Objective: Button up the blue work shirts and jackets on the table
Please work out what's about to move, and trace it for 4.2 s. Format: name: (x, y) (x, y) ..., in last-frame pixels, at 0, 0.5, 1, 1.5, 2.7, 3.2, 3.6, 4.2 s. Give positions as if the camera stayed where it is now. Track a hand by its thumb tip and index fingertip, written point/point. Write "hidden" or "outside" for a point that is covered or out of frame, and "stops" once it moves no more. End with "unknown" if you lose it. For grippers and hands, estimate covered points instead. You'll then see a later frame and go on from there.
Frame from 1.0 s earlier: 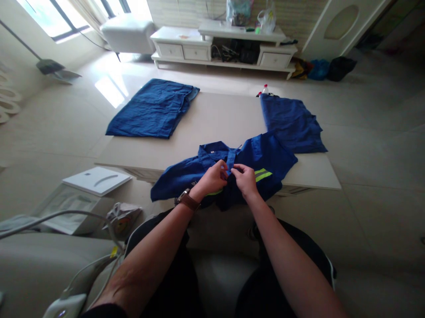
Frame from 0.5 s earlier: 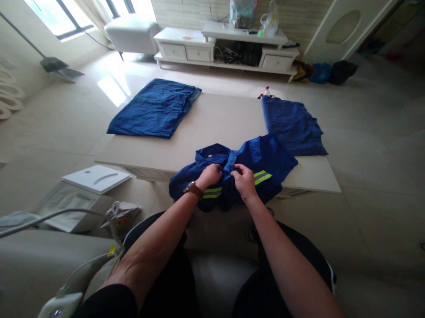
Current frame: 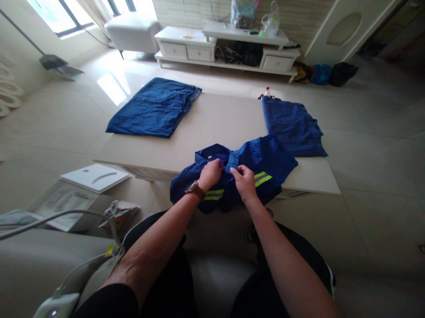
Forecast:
blue work shirt with reflective stripes: (232, 179) (232, 180) (234, 179) (235, 180) (233, 181) (228, 181) (223, 180) (207, 237)
right hand: (232, 169)/(234, 173) (230, 170)/(229, 167) (232, 168)/(228, 167) (230, 169)/(229, 170) (232, 168)/(236, 167) (230, 178)/(234, 182) (247, 166)/(242, 152) unknown

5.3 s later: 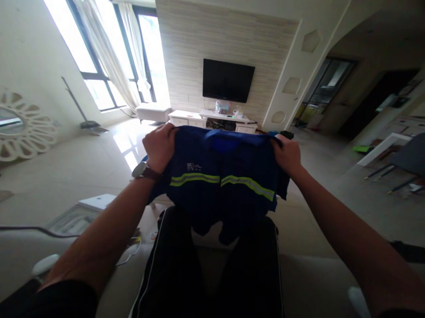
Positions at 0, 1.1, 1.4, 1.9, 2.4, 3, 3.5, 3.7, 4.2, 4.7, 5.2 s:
blue work shirt with reflective stripes: (220, 183) (213, 169) (214, 178) (212, 180) (210, 179) (210, 178) (210, 178) (210, 176) (210, 174) (209, 176) (207, 170)
left hand: (177, 128)/(175, 131) (197, 125)/(194, 124) (199, 169)/(199, 166) (195, 183)/(194, 178) (169, 175)/(162, 176) (165, 174)/(156, 173) stops
right hand: (272, 138)/(270, 144) (232, 129)/(235, 130) (230, 176)/(231, 174) (238, 192)/(237, 187) (244, 186)/(244, 183) (249, 163)/(249, 165) (249, 160)/(248, 163) (250, 161)/(249, 160) (246, 156)/(245, 156) (224, 171)/(223, 166) (202, 159)/(201, 159)

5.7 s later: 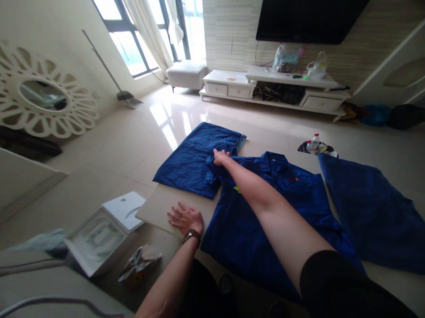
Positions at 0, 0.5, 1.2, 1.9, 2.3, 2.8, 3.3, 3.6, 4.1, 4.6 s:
right hand: (210, 160)/(210, 155) (219, 151)/(217, 143) (266, 183)/(263, 180) (246, 161)/(241, 164) (268, 191)/(260, 183) (260, 174)/(259, 172) (242, 161)/(242, 158) (257, 169)/(258, 169) (263, 177)/(261, 172) (242, 206)/(236, 195)

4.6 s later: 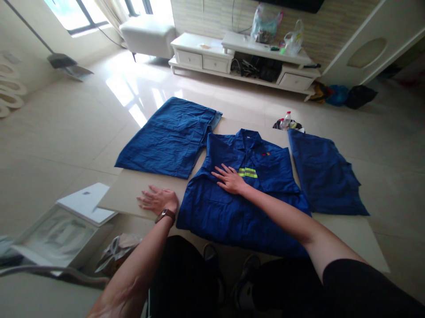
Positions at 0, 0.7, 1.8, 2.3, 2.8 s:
blue work shirt with reflective stripes: (244, 193) (243, 192) (257, 213) (265, 235) (266, 276)
left hand: (165, 190)/(149, 186) (166, 190)/(155, 187) (197, 239)/(195, 228) (195, 304)/(191, 276) outside/(136, 302)
right hand: (217, 183)/(211, 173) (290, 275)/(282, 272) (363, 299)/(345, 276) outside/(382, 297) outside

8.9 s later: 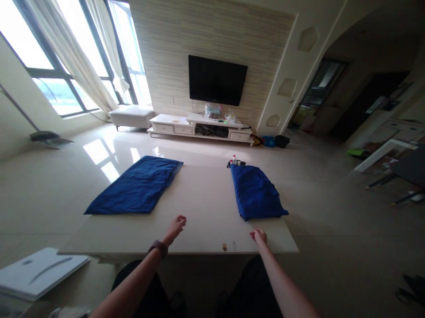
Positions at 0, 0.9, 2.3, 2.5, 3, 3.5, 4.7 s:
left hand: (186, 220)/(186, 219) (151, 230)/(141, 229) stops

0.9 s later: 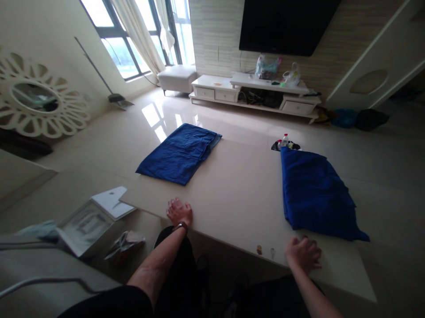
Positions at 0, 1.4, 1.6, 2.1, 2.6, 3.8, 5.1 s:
left hand: (186, 203)/(177, 198) (186, 204)/(178, 198) (186, 203)/(178, 198) (186, 203)/(177, 198) (186, 204)/(178, 198) (186, 204)/(177, 198) (181, 185)/(185, 180)

